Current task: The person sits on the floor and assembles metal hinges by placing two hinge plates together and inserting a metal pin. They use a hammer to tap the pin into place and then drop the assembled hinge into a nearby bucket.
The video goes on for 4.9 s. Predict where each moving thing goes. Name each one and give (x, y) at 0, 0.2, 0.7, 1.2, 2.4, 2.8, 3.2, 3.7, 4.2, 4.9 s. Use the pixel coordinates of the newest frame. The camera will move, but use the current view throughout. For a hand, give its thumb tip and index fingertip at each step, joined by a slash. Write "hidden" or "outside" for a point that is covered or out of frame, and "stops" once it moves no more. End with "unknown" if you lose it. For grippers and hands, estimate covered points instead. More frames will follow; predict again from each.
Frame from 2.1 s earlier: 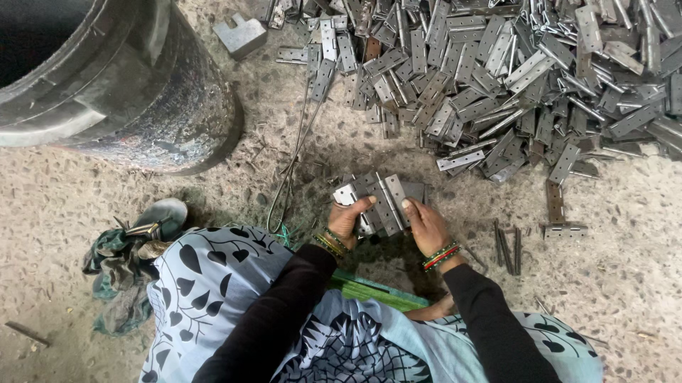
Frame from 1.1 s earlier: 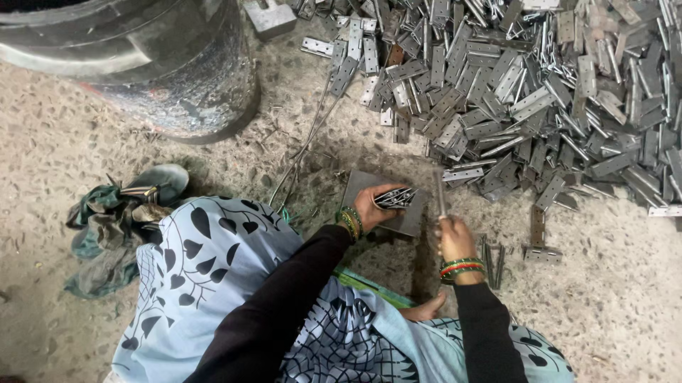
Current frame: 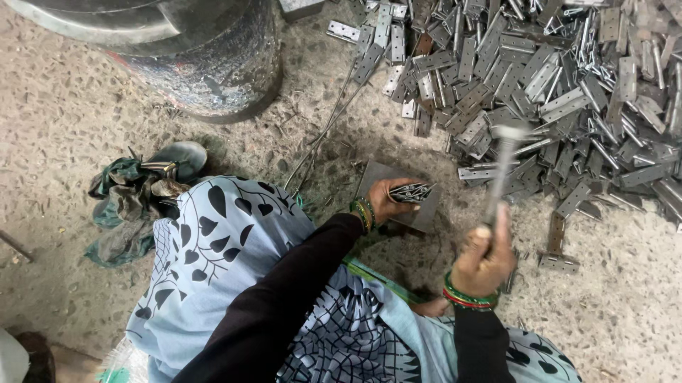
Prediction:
metal rod hammer: (500, 179) (425, 193) (419, 192) (416, 187) (429, 225) stops
rusty metal hinge: (555, 233) (555, 233) (555, 233) (555, 233) (575, 244) (569, 224) (520, 155) (432, 186) (404, 193) (396, 185)
right hand: (482, 229)/(499, 207) (436, 224)/(444, 200) (427, 223)/(431, 201) (427, 222)/(432, 202) (536, 214)/(542, 216) (546, 230)/(572, 239) (513, 180)/(506, 188) (437, 201)/(435, 208) (414, 196)/(409, 210) (550, 271)/(562, 261)

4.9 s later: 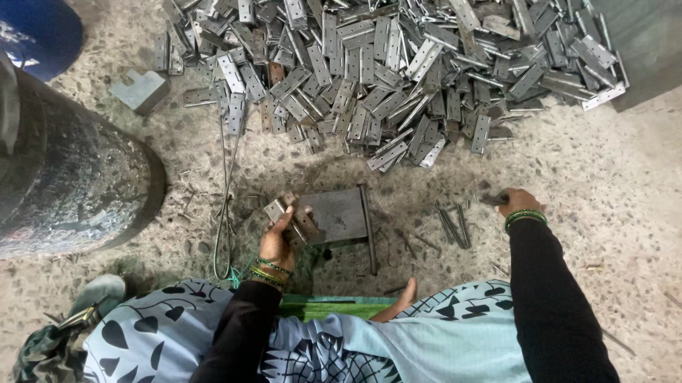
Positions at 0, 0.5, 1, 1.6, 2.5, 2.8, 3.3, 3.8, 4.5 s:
rusty metal hinge: (290, 220) (288, 220) (284, 219) (274, 218) hidden hidden hidden hidden hidden
steel hinge: (494, 199) (418, 146) (338, 209) (319, 215) hidden hidden hidden hidden hidden
bunch of metal hinges: hidden hidden hidden hidden (289, 214) (290, 208) (288, 217) (309, 222) (286, 217)
shiny steel hinge: (387, 156) (387, 156) (387, 156) (387, 156) (383, 148) (359, 197) (359, 197) (359, 197) (361, 188)
steel hinge: hidden hidden hidden hidden hidden (389, 184) (346, 198) (324, 224) hidden
left hand: (291, 210)/(296, 202) (293, 208)/(300, 205) (305, 210)/(309, 210) (306, 214)/(303, 206) (298, 208)/(298, 208) (297, 210)/(292, 213) (297, 211)/(300, 210) (311, 215)/(309, 221) (296, 213)/(298, 207)
right hand: (499, 208)/(505, 194) (411, 168)/(408, 159) (337, 210)/(348, 207) (334, 212)/(332, 213) (381, 165)/(379, 159) (392, 172)/(396, 175) (350, 199)/(348, 211) (331, 222)/(341, 222) (351, 197)/(361, 187)

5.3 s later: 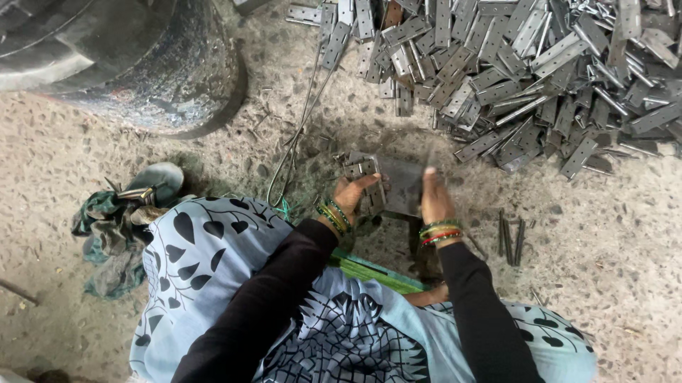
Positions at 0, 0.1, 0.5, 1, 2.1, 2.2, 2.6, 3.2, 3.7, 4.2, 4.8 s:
bunch of metal hinges: (363, 178) (363, 181) (371, 180) (373, 178) (359, 176) (358, 176) (360, 178) (370, 182) (366, 182) (369, 171) (359, 164)
shiny steel hinge: (430, 165) (414, 179) (392, 185) hidden hidden hidden hidden hidden hidden hidden hidden
dark steel hinge: hidden hidden hidden hidden (479, 136) (469, 138) (414, 185) (396, 194) (398, 174) hidden hidden
steel hinge: hidden hidden hidden hidden hidden hidden hidden hidden hidden (527, 135) (376, 192)
left hand: (379, 178)/(377, 179) (377, 177)/(376, 180) (382, 173)/(379, 172) (383, 176)/(374, 167) (372, 169)/(373, 167) (371, 170)/(373, 168) (372, 175)/(372, 173) (382, 182)/(375, 183) (375, 166)/(383, 168) (386, 173)/(383, 172) (373, 169)/(372, 165)
right hand: (431, 167)/(436, 167) (425, 172)/(422, 186) (407, 184)/(398, 199) (407, 180)/(406, 183) (469, 155)/(463, 140) (466, 146)/(462, 132) (415, 195)/(411, 170) (388, 199)/(403, 195) (397, 184)/(399, 173) (510, 140)/(525, 151) (377, 201)/(373, 190)

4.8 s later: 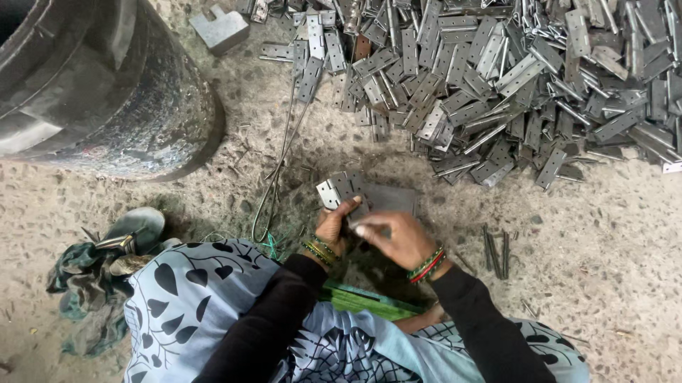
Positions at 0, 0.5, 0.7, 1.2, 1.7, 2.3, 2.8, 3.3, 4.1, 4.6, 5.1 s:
bunch of metal hinges: (343, 196) (345, 199) (342, 198) (343, 202) (352, 202) (350, 200) (348, 210) (347, 206) (352, 208) (348, 204) (345, 206)
dark steel hinge: hidden (463, 179) (473, 166) (390, 215) (365, 217) hidden hidden hidden hidden hidden hidden
steel hinge: hidden hidden hidden hidden hidden (471, 161) (408, 205) (409, 191) hidden hidden hidden
steel hinge: hidden hidden hidden hidden hidden hidden (461, 174) (461, 174) (463, 169) (460, 200) (408, 199)
left hand: (357, 201)/(356, 195) (357, 197)/(355, 192) (351, 195)/(350, 190) (354, 199)/(351, 194) (347, 199)/(356, 191) (355, 191)/(368, 185) (352, 199)/(354, 193) stops
right hand: (364, 232)/(360, 222) (456, 188)/(473, 174) (471, 176)/(486, 162) (396, 229)/(406, 202) (404, 197)/(408, 189) (480, 154)/(473, 155) (413, 206)/(407, 214) (419, 197)/(421, 213) (446, 171)/(477, 169) (474, 191)/(466, 194) (419, 207)/(418, 216)

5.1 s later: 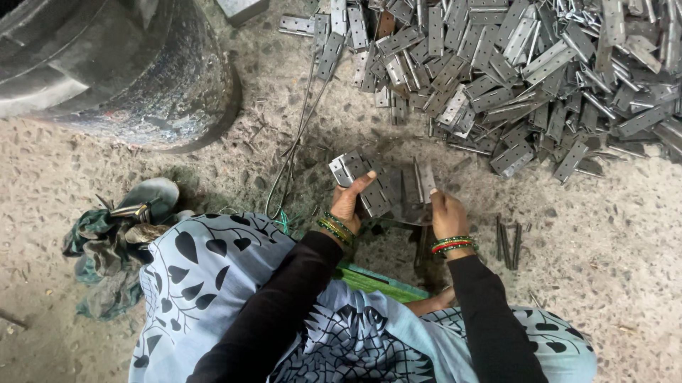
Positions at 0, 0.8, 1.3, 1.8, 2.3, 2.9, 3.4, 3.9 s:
metal rod hammer: (423, 239) (425, 215) (426, 205) (420, 190) (413, 194) (404, 200) (381, 205) (401, 204)
bunch of metal hinges: (360, 183) (384, 190) (383, 183) (390, 183) (389, 183) (390, 182) (390, 174) (378, 184)
steel hinge: (423, 181) (413, 193) hidden hidden hidden hidden hidden hidden
left hand: (372, 177)/(367, 169) (397, 206)/(392, 172) (393, 202)/(390, 171) (396, 203)/(394, 171) (396, 201)/(393, 173) (397, 201)/(393, 169) (397, 198)/(391, 166) (390, 197)/(389, 168)
right hand: (433, 190)/(430, 199) (407, 204)/(418, 192) (418, 218)/(426, 226) (412, 225)/(421, 224) (418, 231)/(419, 236) (410, 225)/(413, 246) (404, 228)/(407, 237) (420, 226)/(419, 249)

